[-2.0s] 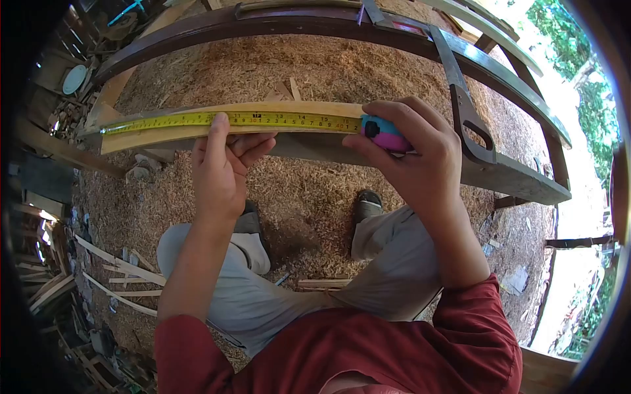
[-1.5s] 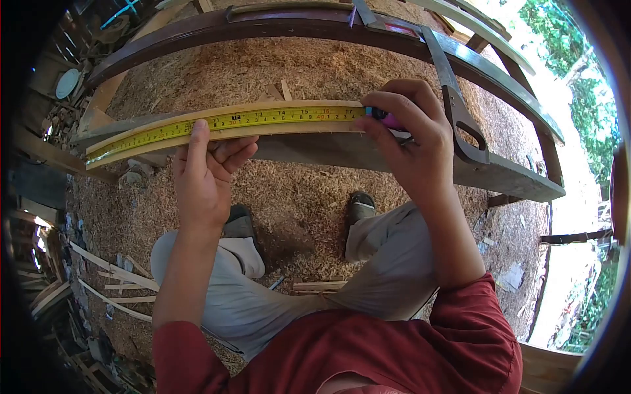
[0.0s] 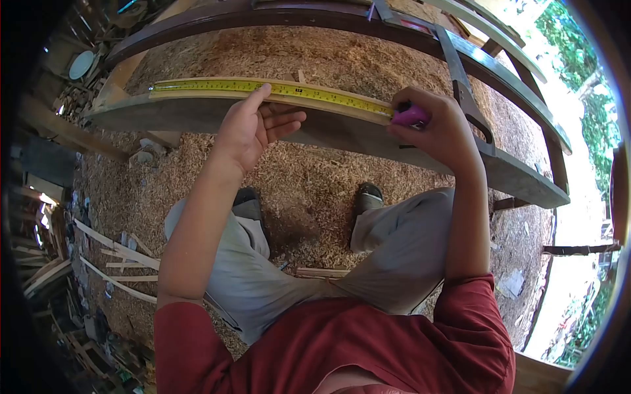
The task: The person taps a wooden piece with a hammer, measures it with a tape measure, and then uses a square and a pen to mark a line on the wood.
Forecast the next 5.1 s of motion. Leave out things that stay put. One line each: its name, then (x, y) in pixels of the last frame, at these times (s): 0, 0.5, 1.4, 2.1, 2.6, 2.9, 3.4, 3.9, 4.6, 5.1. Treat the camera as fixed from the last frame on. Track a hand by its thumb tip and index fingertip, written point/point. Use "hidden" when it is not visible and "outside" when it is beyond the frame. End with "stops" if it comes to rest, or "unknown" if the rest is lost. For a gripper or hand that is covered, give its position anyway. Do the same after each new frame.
pink and blue tape measure with yellow blade: (409, 116) (418, 114) (415, 111) (414, 114) (420, 115) (420, 116) (422, 118) (422, 117) (428, 115) (423, 116)
light wooden strip: (273, 95) (284, 93) (284, 93) (284, 93) (283, 92) (292, 95) (292, 95) (288, 93) (284, 85) (275, 86)
left hand: (264, 83)/(286, 94) (273, 100)/(266, 126) (167, 106)/(172, 78) (167, 97)/(165, 79) (171, 98)/(160, 87) (188, 97)/(182, 87) (279, 120)/(288, 104) (343, 117)/(350, 108) (338, 113)/(348, 103) (332, 117)/(341, 108)
right hand: (395, 129)/(400, 108) (404, 133)/(406, 110) (404, 126)/(403, 104) (405, 126)/(404, 105) (408, 130)/(408, 109) (410, 130)/(410, 110) (410, 131)/(410, 108) (410, 129)/(412, 108) (409, 125)/(413, 108) (405, 124)/(410, 109)

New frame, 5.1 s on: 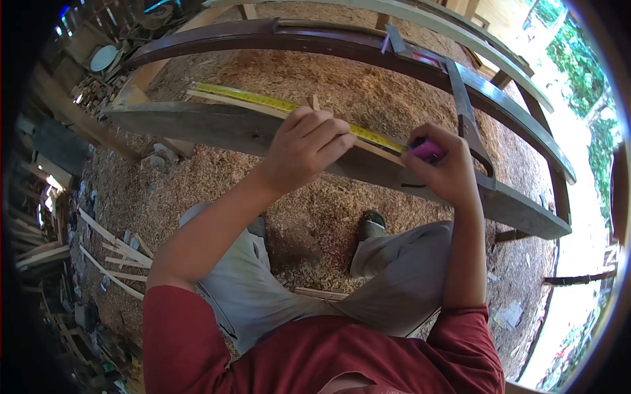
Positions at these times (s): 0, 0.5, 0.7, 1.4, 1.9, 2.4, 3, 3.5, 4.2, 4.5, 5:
pink and blue tape measure with yellow blade: (425, 151) (416, 164) (419, 159) (437, 144) (429, 150) (441, 153) (462, 146) (477, 145) (464, 146) (447, 152) (434, 153)
light wooden strip: (290, 113) (297, 122) (297, 122) (306, 144) (303, 142) (309, 147) (319, 124) (348, 140) (316, 121) (315, 121) (301, 125)
left hand: (340, 148)/(349, 140) (342, 156)/(353, 147) (345, 154)/(353, 146) (349, 149)/(352, 141) (336, 156)/(350, 153) (334, 157)/(351, 151) (335, 138)/(358, 123) (360, 154)/(375, 151) (356, 146)/(367, 135) (319, 133)/(328, 116) (307, 142)/(307, 123)
right hand: (408, 158)/(413, 144) (403, 174)/(403, 162) (404, 169)/(403, 157) (417, 147)/(419, 139) (410, 152)/(412, 144) (423, 155)/(425, 147) (440, 142)/(443, 136) (455, 135)/(459, 132) (443, 136)/(447, 131) (426, 150)/(429, 143) (416, 158)/(415, 150)

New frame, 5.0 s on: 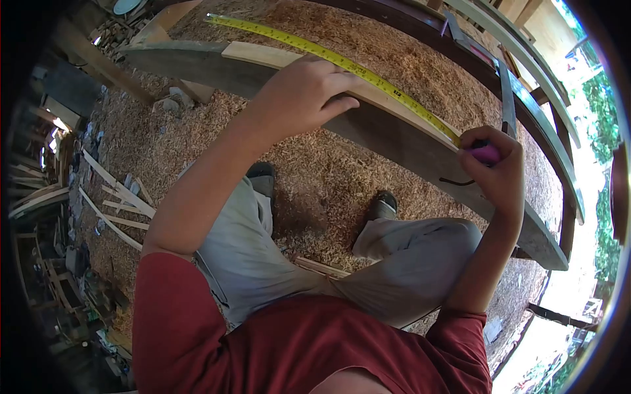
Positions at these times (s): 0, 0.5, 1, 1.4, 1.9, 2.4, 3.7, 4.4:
light wooden strip: (350, 86) (342, 83) (342, 83) (342, 83) (356, 87) (364, 90) (379, 99) (374, 97)
left hand: (353, 107)/(356, 85) (321, 95)/(323, 75) (349, 106)/(360, 87) (392, 124)/(408, 101) (395, 120)/(408, 100) (401, 115)/(407, 93) (404, 106)/(400, 94) (401, 102)/(398, 91)
right hand: (464, 154)/(465, 145) (464, 156)/(464, 148) (461, 155)/(462, 146) (461, 155)/(464, 147) (464, 155)/(466, 146) (466, 153)/(468, 139) (479, 163)/(484, 144) (477, 163)/(482, 143)

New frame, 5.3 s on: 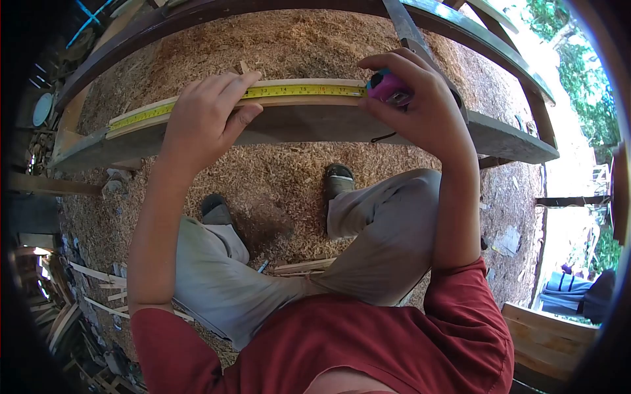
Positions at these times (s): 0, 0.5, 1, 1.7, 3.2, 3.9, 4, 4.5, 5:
pink and blue tape measure with yellow blade: (387, 88) (392, 84) (396, 82) (401, 78) stops
purple pen: outside outside outside outside (360, 21) (380, 83) (373, 89) (377, 95) (375, 94)
left hand: (261, 106)/(257, 75) (261, 104)/(255, 73) (228, 53)/(230, 39) (225, 59)/(227, 47) (301, 71)/(295, 47) (282, 124)/(297, 88) (284, 126)/(301, 89) (286, 130)/(306, 87) (288, 130)/(309, 90)
right hand: (368, 104)/(364, 67) (362, 86)/(369, 49) (318, 26)/(316, 15) (272, 18)/outside (338, 48)/(345, 29) (353, 76)/(358, 76) (343, 85)/(351, 80) (334, 89)/(345, 82) (333, 88)/(343, 80)

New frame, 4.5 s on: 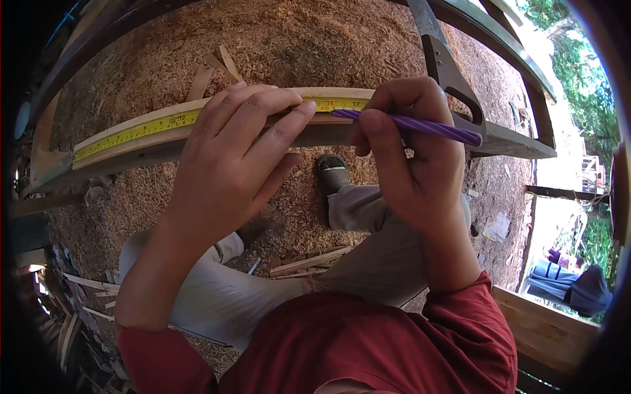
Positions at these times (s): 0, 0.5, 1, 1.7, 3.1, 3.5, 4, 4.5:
purple pen: (406, 124) (404, 121) (397, 120) stops
left hand: (283, 158)/(312, 107) (286, 158)/(315, 111) (279, 155)/(313, 112) (274, 142)/(311, 112) (268, 141)/(312, 110) stops
right hand: (354, 119)/(369, 106) (351, 115)/(366, 104) (351, 114)/(363, 103) (350, 113)/(362, 103) (349, 112)/(362, 103) (355, 106)/(359, 109) stops

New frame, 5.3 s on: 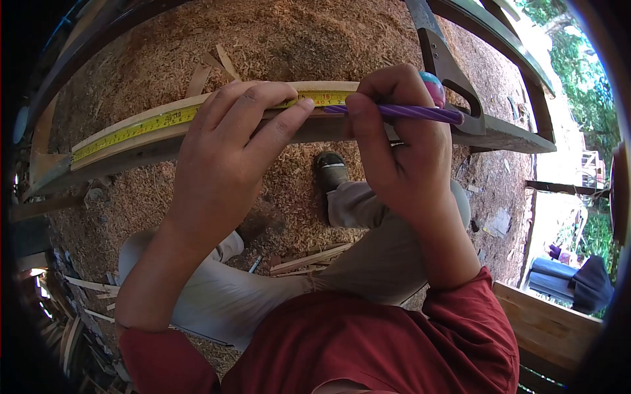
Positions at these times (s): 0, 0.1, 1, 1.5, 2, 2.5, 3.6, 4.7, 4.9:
pink and blue tape measure with yellow blade: (430, 90) (430, 90) (430, 90) (430, 90) (430, 90) (430, 90) (408, 98) (409, 101) (390, 106)
purple pen: (392, 111) (392, 111) (393, 112) (391, 111) (392, 110) (393, 111) (443, 99) (425, 99) (407, 101)
left hand: (264, 132)/(306, 103) (264, 132)/(306, 103) (278, 137)/(304, 107) (262, 133)/(306, 103) (262, 133)/(306, 103) (263, 132)/(307, 103) (282, 129)/(309, 103) (294, 119)/(303, 106) (292, 119)/(299, 106)
right hand: (347, 105)/(359, 97) (347, 105)/(359, 97) (346, 105)/(359, 96) (346, 102)/(360, 96) (346, 102)/(359, 97) (347, 102)/(360, 97) (416, 85)/(416, 69) (407, 112)/(404, 77) (388, 115)/(383, 81)

